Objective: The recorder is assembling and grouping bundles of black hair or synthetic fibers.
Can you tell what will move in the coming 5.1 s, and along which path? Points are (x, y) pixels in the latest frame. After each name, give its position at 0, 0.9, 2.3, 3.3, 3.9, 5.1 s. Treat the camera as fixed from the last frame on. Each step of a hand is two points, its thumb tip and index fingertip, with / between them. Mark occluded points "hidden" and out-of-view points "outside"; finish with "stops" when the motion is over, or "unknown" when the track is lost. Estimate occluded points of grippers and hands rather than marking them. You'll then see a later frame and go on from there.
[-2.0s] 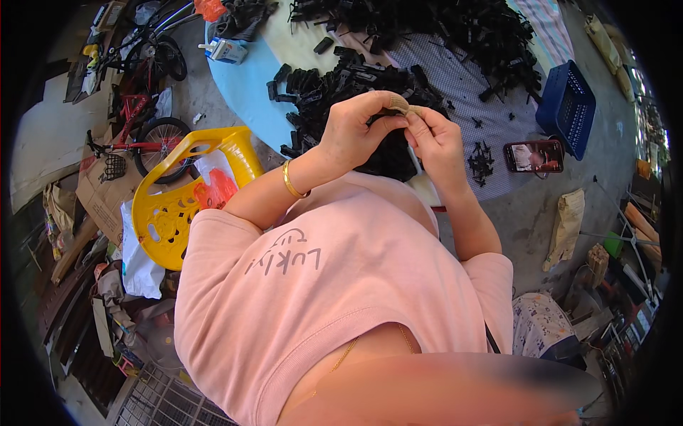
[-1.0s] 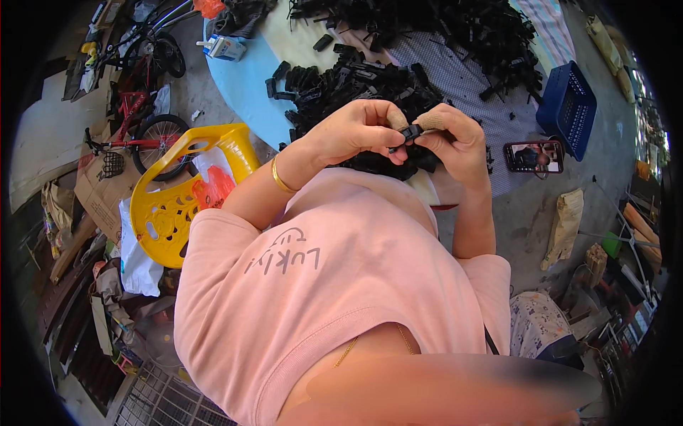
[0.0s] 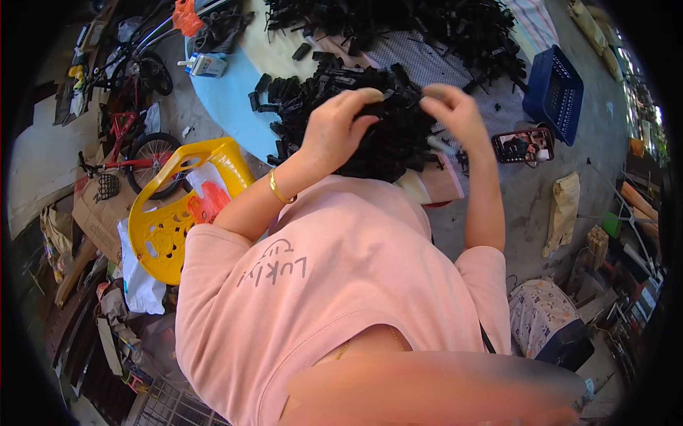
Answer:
small metal hand tool with pale handle: (440, 145) (412, 149) hidden hidden (403, 160) hidden
black strap piece with buckle: hidden (399, 111) (369, 104) (390, 125) (380, 120) hidden
left hand: (372, 119)/(377, 100) (393, 133)/(409, 86) (380, 118)/(372, 80) (385, 143)/(383, 128) (384, 128)/(386, 112) (396, 123)/(398, 76)
right hand: (429, 103)/(430, 93) (387, 116)/(390, 118) (399, 112)/(392, 107) (408, 127)/(400, 118) (394, 124)/(392, 128) (405, 119)/(409, 111)

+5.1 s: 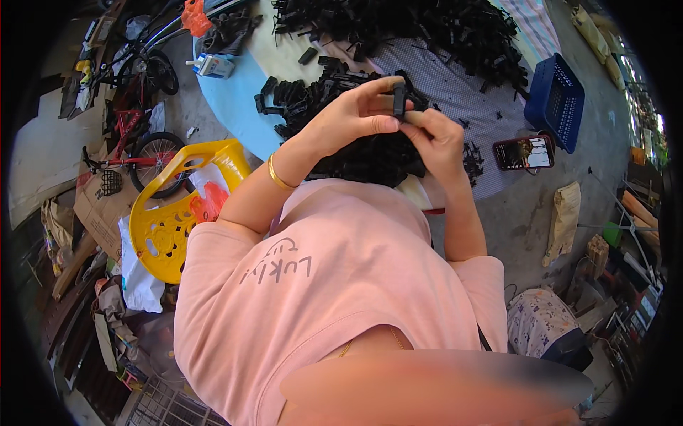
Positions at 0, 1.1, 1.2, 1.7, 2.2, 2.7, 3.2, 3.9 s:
small metal hand tool with pale handle: hidden hidden (413, 166) (427, 166) (410, 147) (394, 129) (394, 131) (437, 149)
black strap piece with buckle: (399, 102) (376, 116) (383, 115) (399, 146) (388, 120) (383, 121) (386, 122) hidden
left hand: (397, 126)/(400, 81) (380, 125)/(382, 100) (386, 127)/(384, 92) (377, 161)/(398, 122) (385, 133)/(382, 125) (384, 134)/(386, 113) (387, 135)/(393, 114) (381, 120)/(385, 99)
right hand: (406, 123)/(410, 115) (396, 119)/(388, 117) (396, 120)/(391, 118) (411, 145)/(409, 129) (407, 130)/(401, 123) (402, 129)/(397, 128) (403, 132)/(395, 132) (425, 102)/(425, 95)

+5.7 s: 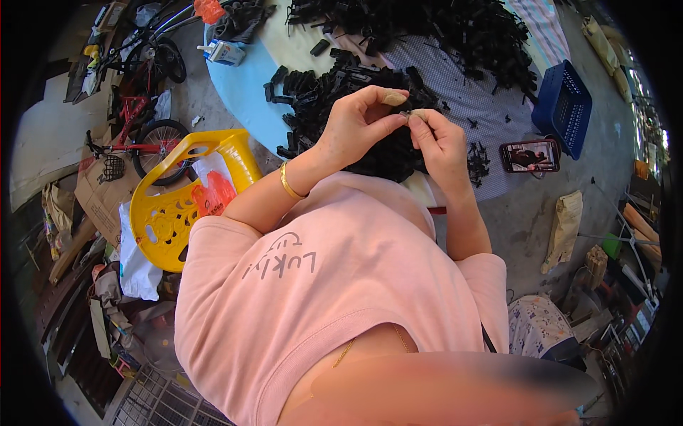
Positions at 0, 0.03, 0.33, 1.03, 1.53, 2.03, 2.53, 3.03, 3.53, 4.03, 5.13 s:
small metal hand tool with pale handle: hidden hidden (415, 163) (413, 163) (412, 163) (413, 157) (414, 154) (414, 150) (415, 147) hidden (426, 162)
black strap piece with buckle: (399, 109) (401, 110) (394, 117) (401, 131) (393, 115) (390, 119) hidden hidden hidden hidden hidden
black strap piece with buckle: hidden hidden hidden hidden hidden hidden hidden (406, 101) (394, 106) (392, 116) (410, 141)
left hand: (402, 121)/(401, 102) (403, 121)/(401, 104) (401, 126)/(400, 114) (395, 123)/(409, 106) (399, 131)/(406, 104) (391, 125)/(397, 107) (384, 118)/(385, 86) (403, 106)/(413, 83) (403, 125)/(402, 95) (397, 134)/(400, 110) (385, 171)/(413, 110)
right hand: (414, 118)/(408, 123) (414, 119)/(407, 124) (409, 123)/(403, 129) (408, 135)/(420, 125) (410, 125)/(400, 123) (407, 118)/(401, 115) (460, 84)/(469, 85) (411, 133)/(413, 126) (410, 112)/(402, 107) (408, 127)/(404, 122) (421, 139)/(419, 123)

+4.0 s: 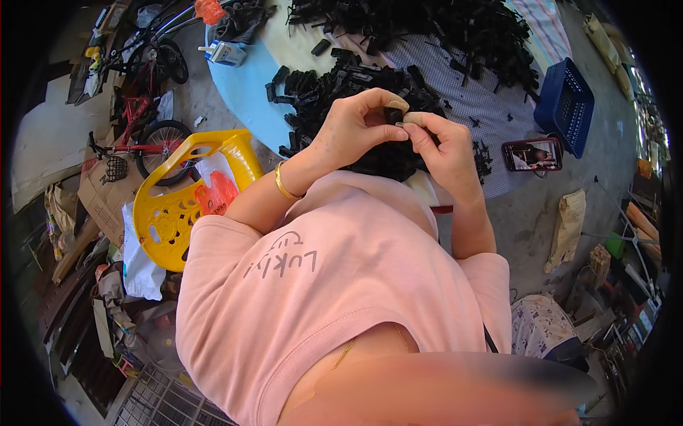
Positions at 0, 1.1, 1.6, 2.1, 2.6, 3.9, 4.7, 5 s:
black strap piece with buckle: (393, 115) (411, 140) (402, 123) (396, 117) (388, 123) hidden hidden hidden
black strap piece with buckle: hidden hidden hidden hidden hidden (403, 98) (394, 103) (379, 95)
left hand: (398, 133)/(401, 109) (386, 171)/(414, 109) (405, 142)/(398, 122) (403, 131)/(401, 109) (395, 128)/(394, 114) (401, 127)/(408, 80) (394, 118)/(391, 103) (382, 91)/(391, 74)
right hand: (409, 126)/(405, 121) (422, 138)/(420, 122) (412, 127)/(408, 112) (412, 125)/(408, 126) (402, 125)/(397, 130) (398, 107)/(398, 105) (402, 112)/(396, 116) (406, 123)/(411, 113)

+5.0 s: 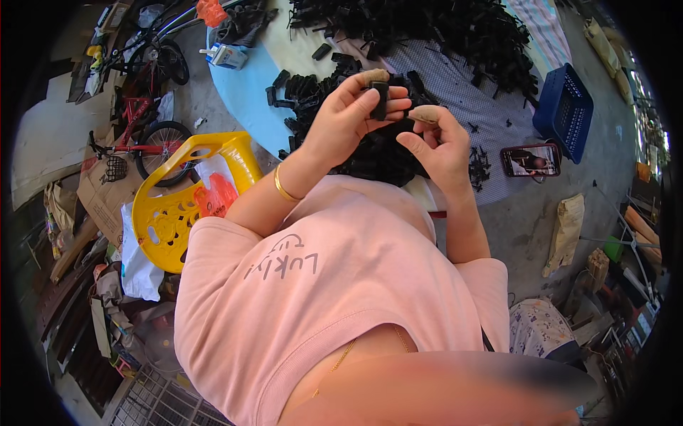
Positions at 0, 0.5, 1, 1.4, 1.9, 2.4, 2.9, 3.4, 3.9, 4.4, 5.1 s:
small metal hand tool with pale handle: hidden hidden hidden (429, 146) (477, 87) (450, 97) (397, 122) hidden hidden hidden hidden
black strap piece with buckle: (379, 101) (399, 123) (390, 116) hidden hidden hidden hidden hidden hidden hidden hidden
black strap piece with buckle: hidden hidden hidden hidden hidden (399, 127) (389, 113) (386, 117) (420, 145) (408, 131) (397, 121)
left hand: (382, 98)/(391, 81) (399, 142)/(412, 108) (398, 130)/(396, 108) (384, 119)/(389, 99) (378, 110)/(377, 81) (397, 116)/(414, 110) (397, 130)/(394, 106) (394, 129)/(392, 105) (395, 170)/(415, 104) (403, 140)/(402, 129) (398, 130)/(402, 114)
right hand: (405, 129)/(410, 120) (400, 129)/(410, 119) (405, 124)/(395, 122) (421, 108)/(420, 104) (464, 82)/(477, 85) (418, 127)/(411, 110) (406, 121)/(399, 117) (404, 124)/(397, 120) (429, 135)/(424, 123) (416, 130)/(412, 119) (410, 126)/(409, 128)

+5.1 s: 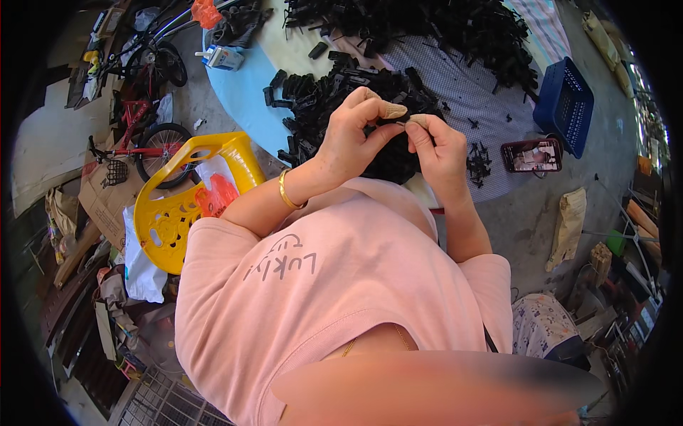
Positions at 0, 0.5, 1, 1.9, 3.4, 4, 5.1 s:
small metal hand tool with pale handle: hidden hidden hidden (393, 132) (428, 173) hidden (496, 47)
black strap piece with buckle: hidden hidden (465, 62) (389, 123) (419, 145) hidden hidden
left hand: (396, 128)/(399, 112) (373, 113)/(378, 90) (386, 109)/(380, 72) (390, 141)/(396, 112) (415, 161)/(428, 125) (414, 149)/(418, 125) (407, 140)/(421, 110)
right hand: (408, 124)/(407, 126) (477, 74)/(483, 73) (473, 66)/(474, 61) (404, 135)/(398, 131) (425, 153)/(426, 142) (422, 141)/(412, 140) (481, 46)/(496, 45)

